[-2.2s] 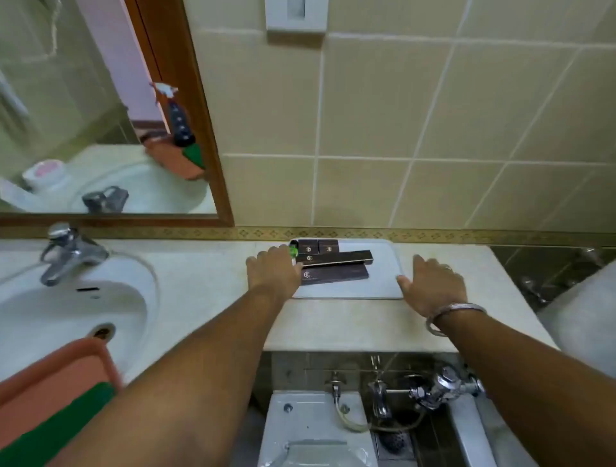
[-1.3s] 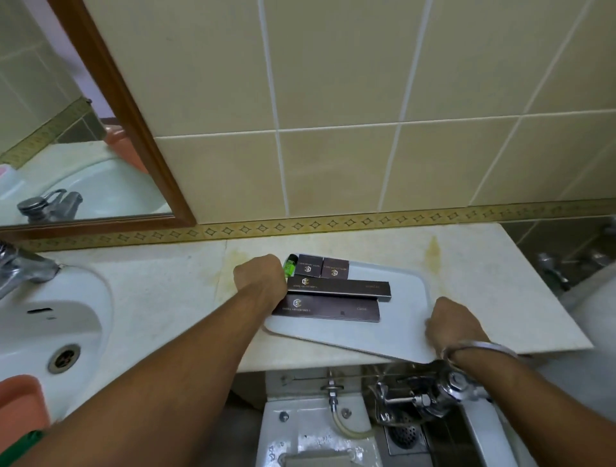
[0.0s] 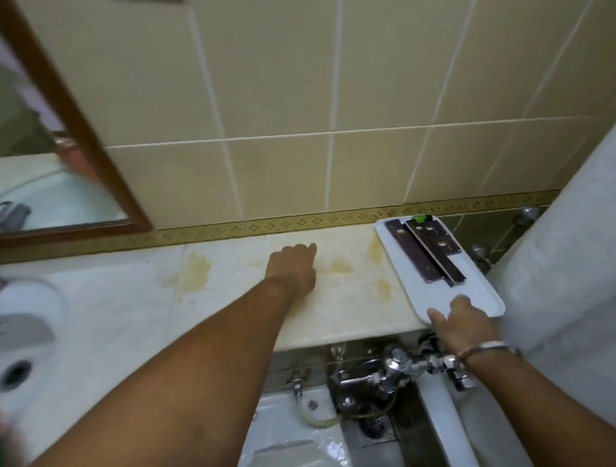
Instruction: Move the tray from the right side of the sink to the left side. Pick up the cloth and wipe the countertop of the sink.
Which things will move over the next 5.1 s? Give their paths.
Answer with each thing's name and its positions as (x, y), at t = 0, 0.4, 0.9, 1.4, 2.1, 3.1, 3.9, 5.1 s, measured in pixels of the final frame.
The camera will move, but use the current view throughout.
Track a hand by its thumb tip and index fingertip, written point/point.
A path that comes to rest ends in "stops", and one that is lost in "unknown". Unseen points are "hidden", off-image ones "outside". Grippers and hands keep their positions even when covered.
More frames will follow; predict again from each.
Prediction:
green cloth: outside outside outside outside (328, 297) (322, 281) (192, 332) (183, 284)
left hand: (310, 266)/(310, 244) outside outside outside (230, 261)/(225, 249) (189, 322)/(147, 293) (119, 275)/(105, 260) (120, 277)/(106, 259)
right hand: (432, 311)/(452, 313) (89, 392)/(89, 353) outside outside (337, 316)/(356, 305) (305, 272)/(309, 252) (171, 337)/(154, 316) (158, 281)/(154, 258)

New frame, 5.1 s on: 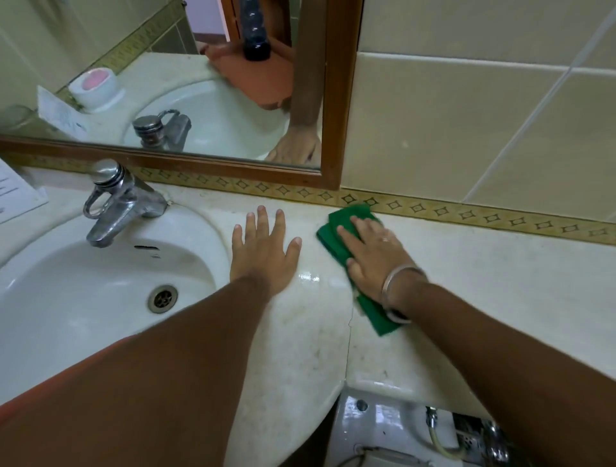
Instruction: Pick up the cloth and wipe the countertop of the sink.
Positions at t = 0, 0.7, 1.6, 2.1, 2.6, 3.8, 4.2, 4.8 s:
green cloth: (364, 267) (529, 358) (597, 330) (547, 296) (608, 345) outside outside (471, 301)
left hand: (296, 238)/(279, 209) (297, 239)/(279, 212) (431, 255)/(430, 227) (419, 253)/(428, 228) (416, 255)/(425, 231) (512, 280)/(496, 244) (512, 277)/(496, 242) (302, 257)/(294, 232)
right hand: (345, 259)/(338, 225) (521, 349)/(507, 305) (580, 319)/(567, 271) (542, 280)/(542, 244) (575, 326)/(581, 280) outside (611, 273)/outside (445, 289)/(438, 251)

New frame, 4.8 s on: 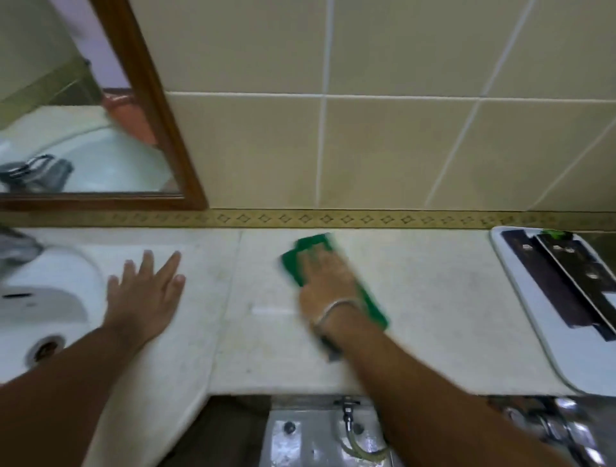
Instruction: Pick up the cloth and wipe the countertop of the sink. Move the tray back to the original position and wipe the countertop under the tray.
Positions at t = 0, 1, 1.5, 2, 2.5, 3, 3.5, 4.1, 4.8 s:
white tray with toiletries: (570, 306) (575, 315) (429, 286) (362, 268) stops
green cloth: (330, 291) (279, 349) (279, 349) (279, 349) (230, 357) (530, 342) (588, 332) (581, 322) (507, 293)
left hand: (176, 277)/(173, 255) (499, 227)/(477, 231) (353, 261)/(338, 266) (286, 256)/(276, 263) (205, 307)/(206, 303) (500, 279)/(483, 267) (474, 316)/(452, 272) (476, 312)/(441, 271) (456, 314)/(443, 271)
right hand: (308, 284)/(304, 253) (615, 392)/outside (548, 320)/(538, 336) (439, 267)/(449, 268) (274, 353)/(288, 341) (615, 359)/outside (577, 316)/(595, 289) (574, 322)/(556, 283) (505, 295)/(478, 257)

